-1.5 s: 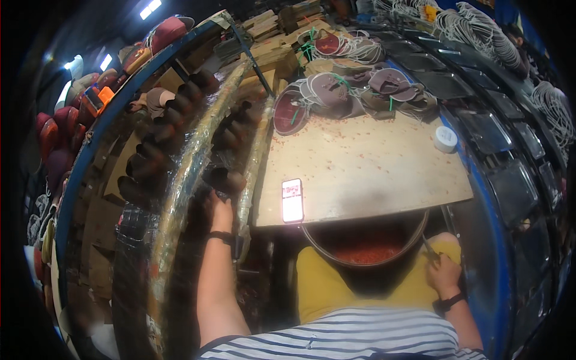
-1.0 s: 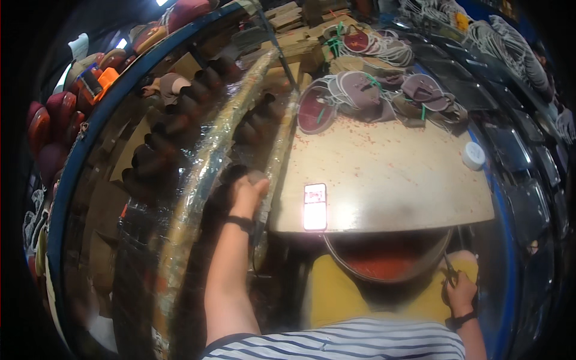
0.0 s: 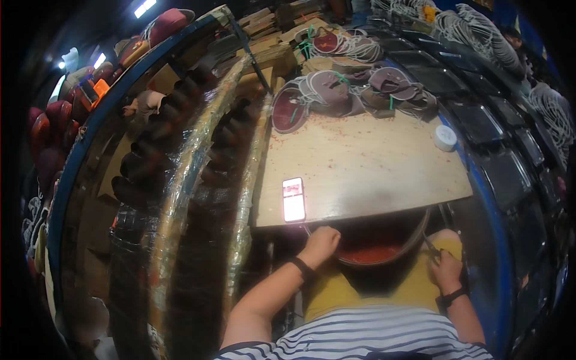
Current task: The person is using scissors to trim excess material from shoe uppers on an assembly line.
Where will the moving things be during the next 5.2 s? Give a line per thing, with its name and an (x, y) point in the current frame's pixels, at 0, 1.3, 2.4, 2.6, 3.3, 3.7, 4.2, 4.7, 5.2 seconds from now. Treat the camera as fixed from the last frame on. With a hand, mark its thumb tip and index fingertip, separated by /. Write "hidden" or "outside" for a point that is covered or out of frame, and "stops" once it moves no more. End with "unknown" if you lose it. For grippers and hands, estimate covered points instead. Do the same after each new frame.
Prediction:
black-handled scissors: (433, 250) (524, 335) (510, 270) (446, 254) (389, 273) (411, 254) (388, 256) (389, 265) (387, 278)
pair of brown shoes with orange soles: hidden hidden (525, 254) (437, 221) (373, 231) (367, 237) (345, 260) (340, 263) (333, 248)
left hand: (339, 236)/(337, 236) (343, 245)/(336, 249) (349, 249)/(342, 253) (349, 256)/(346, 255) (376, 242)/(363, 245) (353, 243)/(353, 243) (336, 266)/(343, 260) (340, 261)/(346, 259) (328, 247)/(336, 242)

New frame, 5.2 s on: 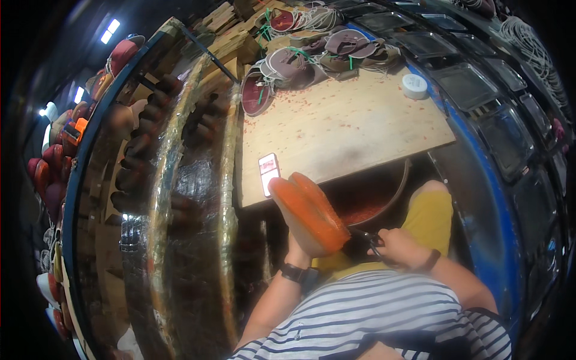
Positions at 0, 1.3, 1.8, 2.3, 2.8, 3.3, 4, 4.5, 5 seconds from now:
black-handled scissors: (370, 238) (420, 208) (421, 208) (414, 208) (411, 207) (408, 205) (407, 205) (407, 205) (413, 207)
pair of brown shoes with orange soles: (310, 214) (248, 158) hidden hidden hidden hidden hidden hidden hidden
left hand: (304, 213)/(312, 208) (269, 180)/(254, 183) (276, 184)/(276, 188) (339, 205)/(333, 209) (331, 205)/(326, 209) (332, 207)/(327, 210) (327, 203)/(324, 205) (330, 207)/(325, 211) (335, 206)/(330, 208)
right hand: (368, 253)/(385, 244) (418, 220)/(432, 214) (418, 220)/(432, 215) (413, 222)/(424, 218) (410, 220)/(421, 214) (410, 216)/(420, 211) (408, 219)/(420, 215) (408, 220)/(417, 213) (413, 217)/(423, 211)

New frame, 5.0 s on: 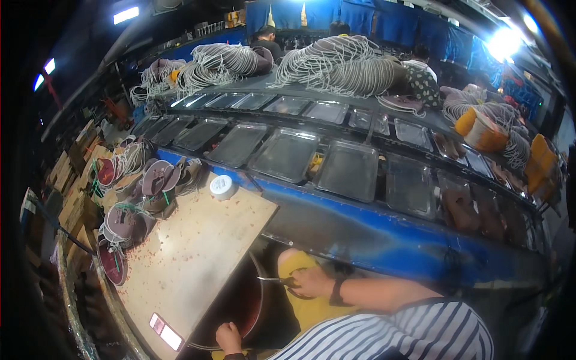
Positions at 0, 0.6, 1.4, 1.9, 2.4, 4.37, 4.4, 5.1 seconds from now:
black-handled scissors: (284, 281) (292, 277) (291, 280) (291, 279) (290, 279) (288, 279) (288, 279) (312, 261)
right hand: (291, 288)/(295, 277) (299, 284)/(301, 274) (298, 287)/(301, 278) (298, 286)/(301, 277) (299, 286)/(302, 277) (298, 285)/(300, 275) (297, 285)/(300, 276) (310, 261)/(310, 262)

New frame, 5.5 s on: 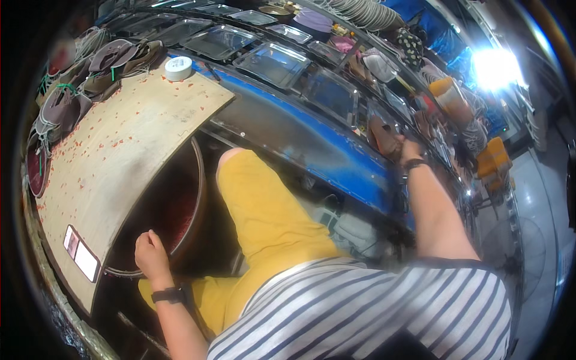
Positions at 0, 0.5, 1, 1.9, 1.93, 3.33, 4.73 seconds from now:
black-handled scissors: (400, 137) (453, 150) (448, 152) (440, 154) (442, 154) (376, 145) (307, 111)
pair of brown shoes with orange soles: (384, 137) (384, 137) (384, 137) (384, 137) (384, 137) (367, 114) (312, 91)
left hand: (148, 235)/(148, 240) (152, 231)/(153, 236) (151, 232)/(153, 238) (151, 234)/(151, 239) (151, 234)/(152, 239) (148, 238)/(149, 246) (163, 255)/(166, 259)
right hand: (393, 136)/(390, 141) (444, 148)/(441, 150) (438, 150)/(440, 152) (432, 151)/(431, 154) (431, 152)/(431, 154) (380, 152)/(379, 140) (310, 113)/(310, 106)

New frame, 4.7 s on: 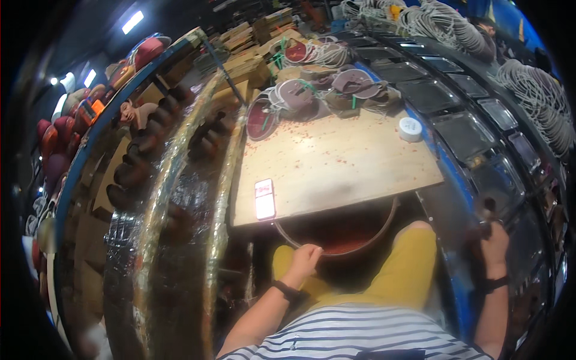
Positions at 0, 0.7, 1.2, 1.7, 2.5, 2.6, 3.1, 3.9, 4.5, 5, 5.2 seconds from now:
black-handled scissors: (484, 229) (348, 262) (372, 244) (341, 249) (356, 263) (352, 269) (347, 271) (404, 246) (404, 247) (482, 256) (525, 282)
pair of brown shoes with orange soles: (482, 225) (330, 224) (320, 236) (310, 255) (294, 246) (291, 243) (298, 241) (276, 189) hidden hidden hidden
pair of brown shoes with orange soles: (521, 320) (521, 320) (521, 320) (521, 320) (521, 320) (521, 320) (521, 320) (521, 320) (521, 320) (521, 320) (527, 267)
left hand: (320, 249)/(319, 252) (326, 236)/(323, 239) (313, 241)/(315, 240) (303, 257)/(309, 255) (285, 238)/(295, 236) (287, 237)/(296, 234) (291, 239)/(301, 238) (291, 217)/(275, 215) (287, 219)/(286, 222) (313, 263)/(317, 252) (315, 261)/(318, 251)
right hand: (485, 232)/(488, 227) (358, 263)/(359, 258) (367, 260)/(379, 250) (335, 264)/(349, 254) (352, 274)/(368, 266) (350, 283)/(365, 270) (345, 288)/(359, 275) (404, 256)/(413, 249) (401, 256)/(410, 247) (485, 263)/(485, 258) (521, 293)/(525, 290)

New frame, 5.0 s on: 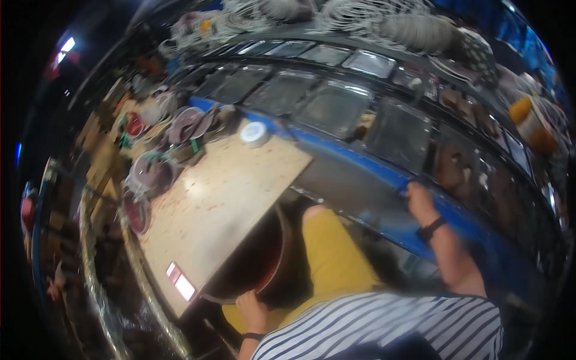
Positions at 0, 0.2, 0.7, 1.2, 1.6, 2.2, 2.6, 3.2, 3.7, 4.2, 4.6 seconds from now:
black-handled scissors: (404, 192) (469, 176) (440, 150) (270, 271) (275, 296) (263, 278) (261, 283) (282, 285) (287, 287) (286, 287) (289, 282)
pair of brown shoes with orange soles: (455, 169) (459, 168) (443, 159) (240, 251) (236, 274) (241, 293) (241, 306) (225, 306) (225, 298) (228, 295) (228, 291)
left hand: (258, 302)/(254, 292) (259, 299)/(254, 290) (259, 301)/(256, 292) (255, 291)/(253, 286) (250, 276)/(250, 282) (240, 299)/(242, 290) (239, 306)/(242, 298) (228, 299)/(232, 293) (223, 295)/(230, 288) (224, 295)/(231, 289) (228, 294)/(233, 288)
right hand: (412, 194)/(408, 191) (472, 187)/(474, 181) (439, 157)/(445, 152) (280, 260)/(277, 257) (284, 289)/(279, 286) (269, 294)/(271, 272) (267, 297)/(277, 281) (287, 298)/(294, 279) (294, 301)/(304, 283) (294, 301)/(302, 283) (296, 297)/(304, 281)

